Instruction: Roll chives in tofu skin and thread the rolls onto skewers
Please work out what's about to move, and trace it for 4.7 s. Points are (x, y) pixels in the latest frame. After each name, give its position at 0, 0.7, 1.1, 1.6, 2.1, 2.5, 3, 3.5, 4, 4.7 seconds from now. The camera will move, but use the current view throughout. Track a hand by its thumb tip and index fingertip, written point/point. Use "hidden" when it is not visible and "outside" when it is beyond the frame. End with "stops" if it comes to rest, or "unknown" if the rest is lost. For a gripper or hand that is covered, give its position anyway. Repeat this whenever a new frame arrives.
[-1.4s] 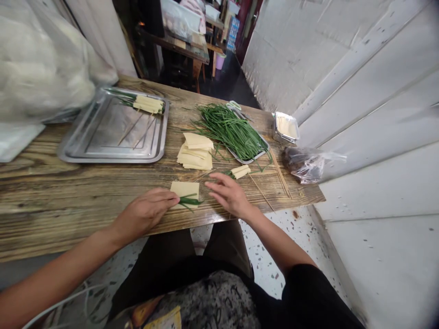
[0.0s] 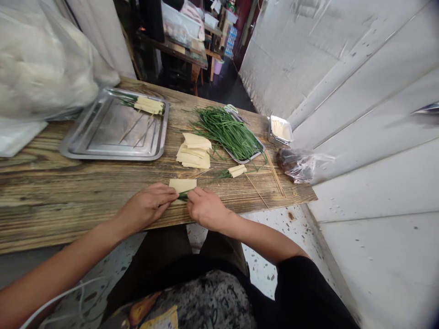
small bunch of chives: (182, 196) (183, 195) (182, 195) (183, 196) (180, 197) (180, 199) (119, 194) (119, 194) (117, 200) (121, 195)
left hand: (170, 199)/(180, 201) (174, 201)/(182, 201) (173, 202)/(182, 200) (172, 201)/(182, 198) (172, 203)/(178, 200) (177, 203)/(181, 200) (178, 198)/(179, 202) (178, 196)/(177, 202) (168, 207)/(178, 203) (176, 199)/(177, 202)
right hand: (186, 203)/(188, 209) (185, 205)/(188, 198) (186, 196)/(188, 197) (182, 202)/(184, 195) (179, 202)/(184, 203) (179, 203)/(182, 204) (182, 206)/(178, 202) (181, 204)/(181, 204) (180, 200)/(187, 207) (176, 203)/(182, 203)

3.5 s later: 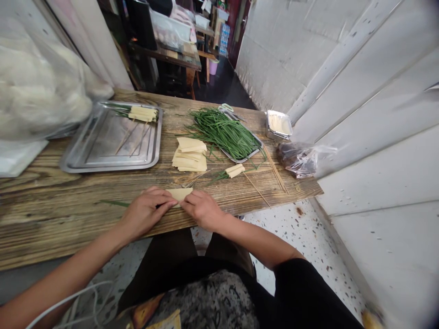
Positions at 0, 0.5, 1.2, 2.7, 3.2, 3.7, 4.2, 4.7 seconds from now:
small bunch of chives: (118, 203) (117, 209) (120, 204) (110, 204) (112, 203) (112, 203) (113, 207) (108, 225)
left hand: (176, 200)/(176, 206) (168, 212)/(178, 207) (175, 204)/(177, 206) (165, 210)/(178, 204) (166, 209)/(179, 204) (170, 203)/(176, 203) (167, 203)/(177, 201) (171, 200)/(177, 198)
right hand: (181, 209)/(181, 209) (179, 204)/(187, 211) (176, 208)/(182, 207) (179, 203)/(181, 204) (181, 201)/(181, 202) (177, 201)/(183, 203) stops

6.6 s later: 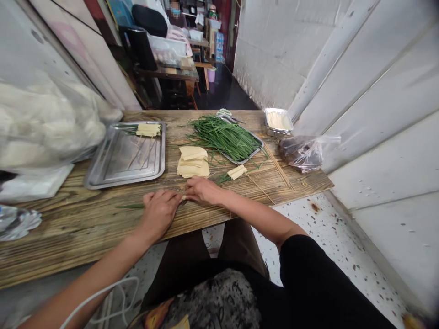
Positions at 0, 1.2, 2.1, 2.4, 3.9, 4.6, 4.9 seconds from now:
tofu skin sheet: (182, 196) (187, 192) (189, 192) (189, 192) (189, 191) (191, 192) (223, 177)
small bunch of chives: (132, 207) (199, 185) (201, 185) (201, 184) (201, 184) (181, 201) (204, 185)
skewer with tofu chive rolls: (237, 173) (246, 173) (194, 216) (193, 215) (190, 208) (195, 199) (226, 182)
left hand: (180, 200)/(183, 199) (179, 195)/(185, 195) (183, 195)/(186, 196) (184, 195)/(186, 196) (182, 195)/(187, 198) (183, 193)/(188, 188) (194, 198)/(197, 189)
right hand: (182, 199)/(188, 200) (270, 188)/(265, 189) (217, 235)/(213, 240) (217, 234)/(213, 240) (213, 227)/(211, 235) (215, 215)/(214, 218) (244, 201)/(242, 205)

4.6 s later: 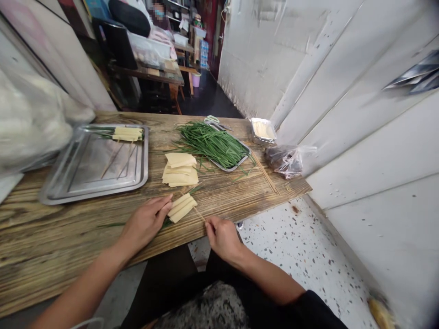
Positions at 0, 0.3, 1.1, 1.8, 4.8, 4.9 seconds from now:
tofu skin sheet: (179, 201) (213, 184) (218, 181) stops
small bunch of chives: (167, 212) (194, 193) stops
skewer with tofu chive rolls: (183, 208) (218, 190) (222, 185) stops
tofu skin sheet: hidden (182, 159) (177, 159) (183, 138) (154, 226) (154, 226)
left hand: (171, 203)/(175, 197) (183, 208)/(186, 198) (171, 207)/(177, 197) (151, 207)/(152, 192) unknown
right hand: (205, 225)/(204, 228) (235, 208)/(232, 212) (184, 164)/(180, 164) (187, 139)/(181, 142) unknown

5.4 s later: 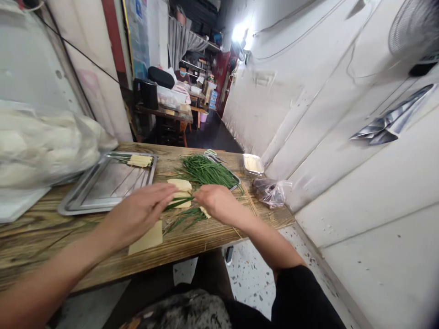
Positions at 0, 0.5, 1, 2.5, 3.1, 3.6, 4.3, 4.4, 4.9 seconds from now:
small bunch of chives: (180, 201) (165, 215) (164, 217) (165, 222) (160, 230) (155, 238) (158, 210) stops
left hand: (171, 199)/(175, 198) (170, 212)/(158, 231) (166, 214)/(162, 232) (167, 219)/(166, 236) (166, 225)/(151, 245) (160, 239)/(146, 250) (159, 214)/(151, 227) (160, 209)/(158, 219) (162, 214)/(156, 226)
right hand: (196, 199)/(197, 205) (180, 221)/(180, 196) (172, 222)/(167, 210) (177, 227)/(171, 205) (163, 234)/(154, 228) (156, 242)/(155, 236) (154, 210)/(162, 217) (157, 205)/(162, 212) (161, 207)/(162, 210)

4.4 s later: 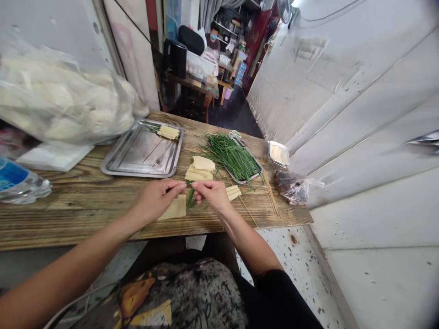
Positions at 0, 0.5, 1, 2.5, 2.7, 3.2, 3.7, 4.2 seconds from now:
tofu skin sheet: (174, 208) (174, 208) (174, 208) (174, 208) (174, 208) (174, 208) (174, 208) (169, 187)
small bunch of chives: (189, 185) (188, 187) (182, 193) (177, 203) (134, 231) (123, 228) (173, 209) (173, 210)
left hand: (190, 186)/(185, 194) (190, 191)/(183, 200) (187, 194)/(174, 204) (183, 208)/(172, 212) (182, 215)/(177, 217) (182, 211)/(186, 212) (162, 218)/(169, 214) (161, 216)/(170, 211)
right hand: (187, 181)/(190, 188) (189, 184)/(189, 186) (184, 195)/(184, 196) (177, 208)/(168, 204) (176, 215)/(170, 212) stops

